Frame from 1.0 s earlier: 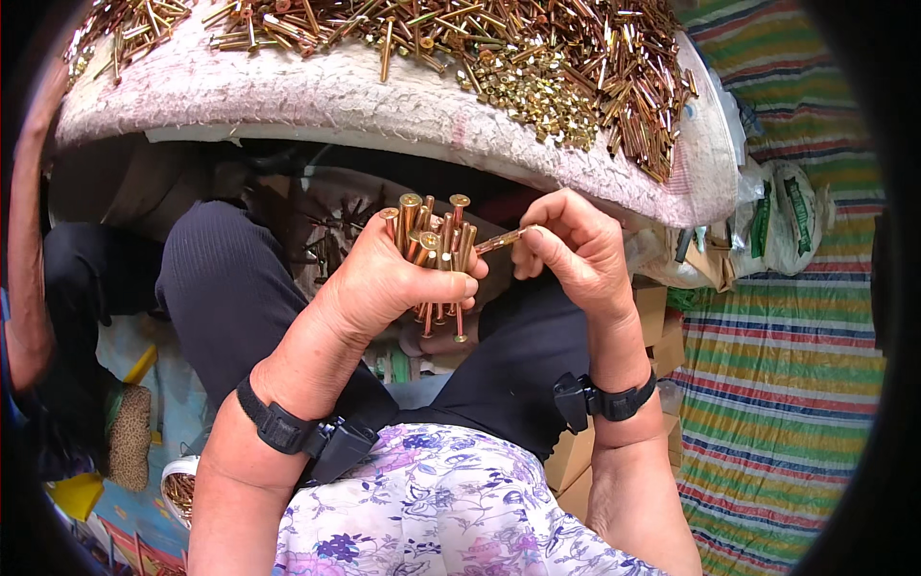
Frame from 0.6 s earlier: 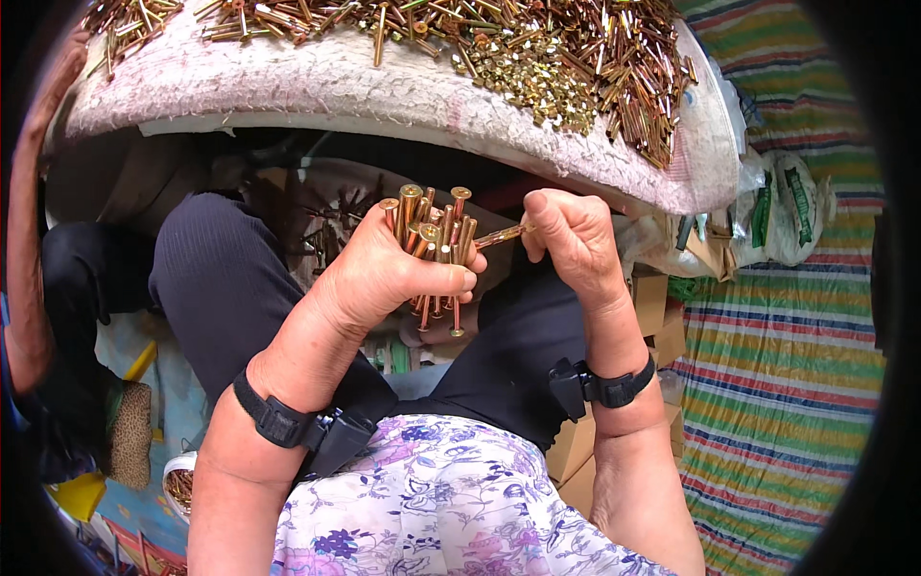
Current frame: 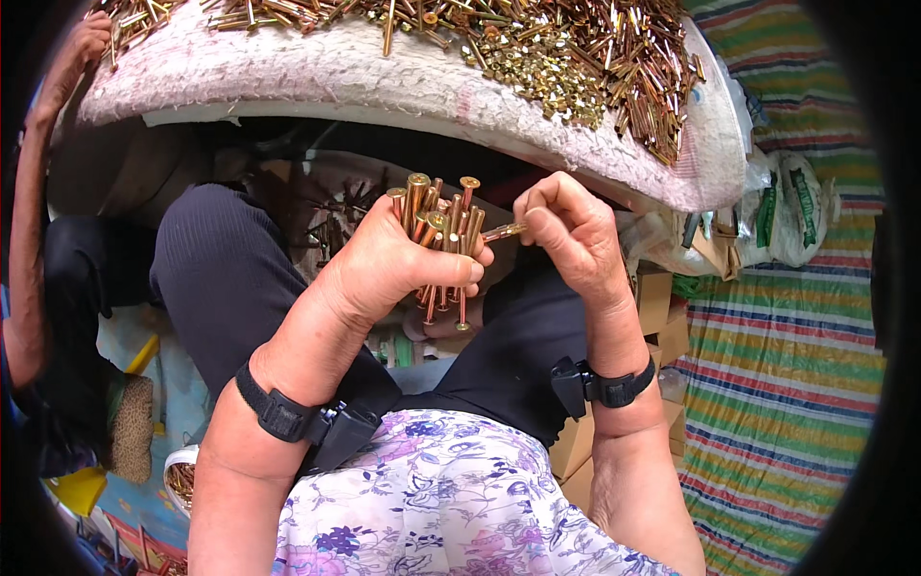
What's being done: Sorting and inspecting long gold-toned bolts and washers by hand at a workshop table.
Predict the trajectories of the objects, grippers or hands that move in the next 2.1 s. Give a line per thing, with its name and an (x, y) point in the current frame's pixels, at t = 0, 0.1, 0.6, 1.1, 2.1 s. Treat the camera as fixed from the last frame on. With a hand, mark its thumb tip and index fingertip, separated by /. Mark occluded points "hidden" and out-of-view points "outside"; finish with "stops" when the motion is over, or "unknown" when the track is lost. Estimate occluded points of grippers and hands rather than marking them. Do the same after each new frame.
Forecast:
bunch of long gold bolts: (442, 240) (439, 239) (435, 237) (439, 232) (447, 222)
long gold bolt: hidden hidden hidden (501, 228) (507, 208)
left hand: (474, 276)/(477, 238) (472, 272)/(477, 235) (474, 257)/(470, 232) (480, 249)/(482, 225) (487, 229)/(478, 215)
right hand: (521, 210)/(536, 233) (519, 214)/(538, 238) (472, 214)/(474, 217) (532, 209)/(526, 208) (635, 127)/(640, 113)

